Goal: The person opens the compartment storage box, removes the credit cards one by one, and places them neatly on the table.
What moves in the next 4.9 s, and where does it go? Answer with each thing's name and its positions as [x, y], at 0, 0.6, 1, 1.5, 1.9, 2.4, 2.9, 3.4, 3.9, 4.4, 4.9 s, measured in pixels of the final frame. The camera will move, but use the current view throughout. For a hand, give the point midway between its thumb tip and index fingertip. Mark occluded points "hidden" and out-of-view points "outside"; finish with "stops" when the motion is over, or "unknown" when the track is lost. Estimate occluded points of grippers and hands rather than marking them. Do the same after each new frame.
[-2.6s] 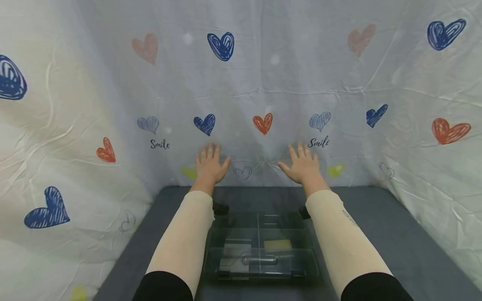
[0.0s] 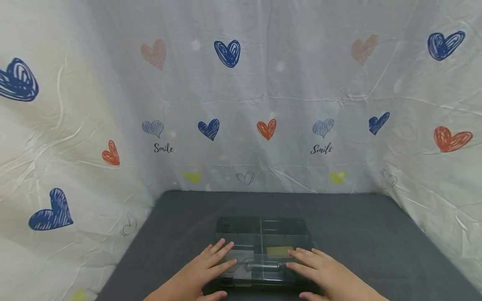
left hand: [230, 276] [228, 288] [228, 285] [227, 284] [228, 283] [231, 289] [234, 289] [230, 285] [230, 293] [232, 282] [232, 282]
right hand: [291, 280] [292, 289] [298, 292] [299, 297] [297, 292] [297, 293] [295, 291] [297, 292] [296, 291] [286, 285] [289, 277]

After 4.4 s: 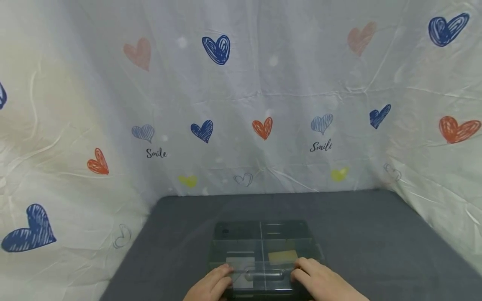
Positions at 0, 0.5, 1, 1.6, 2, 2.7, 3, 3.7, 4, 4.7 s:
translucent gray storage box lid: [264, 254] [263, 254] [263, 255] [264, 256] [263, 255] [263, 246] [262, 237] [261, 215] [260, 206] [259, 199]
left hand: [232, 293] [232, 293] [231, 291] [222, 290] [215, 288] [207, 271] [205, 256] [203, 211] [204, 205] [209, 207]
right hand: [290, 295] [293, 285] [296, 283] [305, 284] [318, 286] [320, 269] [320, 254] [315, 211] [315, 202] [309, 205]

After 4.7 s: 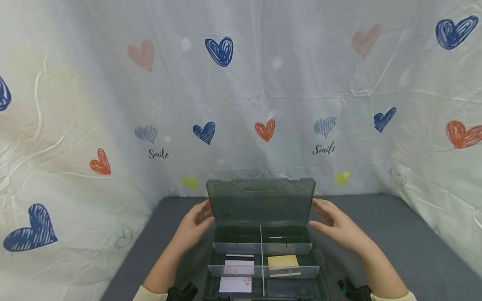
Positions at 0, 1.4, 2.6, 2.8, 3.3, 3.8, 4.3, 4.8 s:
left hand: [210, 209] [217, 219] [219, 224] [219, 225] [221, 226] [222, 229] [218, 233] [220, 263]
right hand: [310, 209] [304, 215] [306, 214] [306, 214] [306, 215] [308, 219] [319, 211] [310, 221]

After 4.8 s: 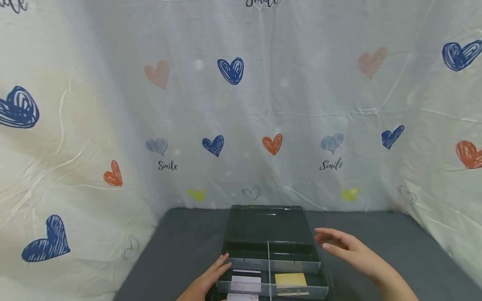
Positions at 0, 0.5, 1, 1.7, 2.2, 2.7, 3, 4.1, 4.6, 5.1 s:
gold card with black stripe: [291, 283] [291, 283] [291, 283] [286, 284] [287, 281] [285, 277] [282, 276] [288, 266] [300, 259] [309, 255]
right hand: [318, 238] [300, 265] [302, 281] [299, 279] [292, 276] [289, 269] [284, 267] [297, 259] [309, 252] [318, 248]

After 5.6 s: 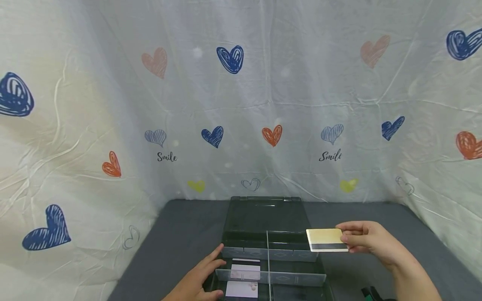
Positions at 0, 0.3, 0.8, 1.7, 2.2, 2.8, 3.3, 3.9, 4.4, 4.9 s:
gold card with black stripe: [328, 240] [343, 237] [352, 239] [356, 254] [354, 257] [351, 260] [349, 259] [349, 261] [347, 265] [347, 265]
right hand: [337, 233] [353, 232] [360, 236] [364, 252] unknown

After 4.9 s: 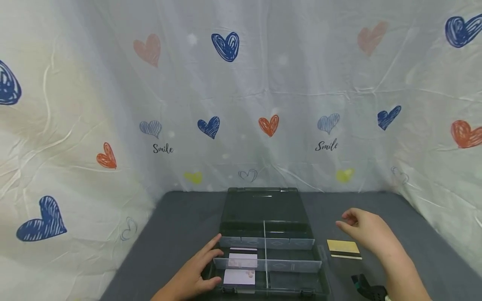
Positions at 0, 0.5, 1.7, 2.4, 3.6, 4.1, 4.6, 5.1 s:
glossy black card: [287, 279] [287, 279] [287, 279] [281, 280] [280, 281] [280, 276] [278, 276] [287, 265]
right hand: [336, 222] [315, 235] [301, 280] [292, 282] [289, 283] [285, 271] [280, 268] [295, 258]

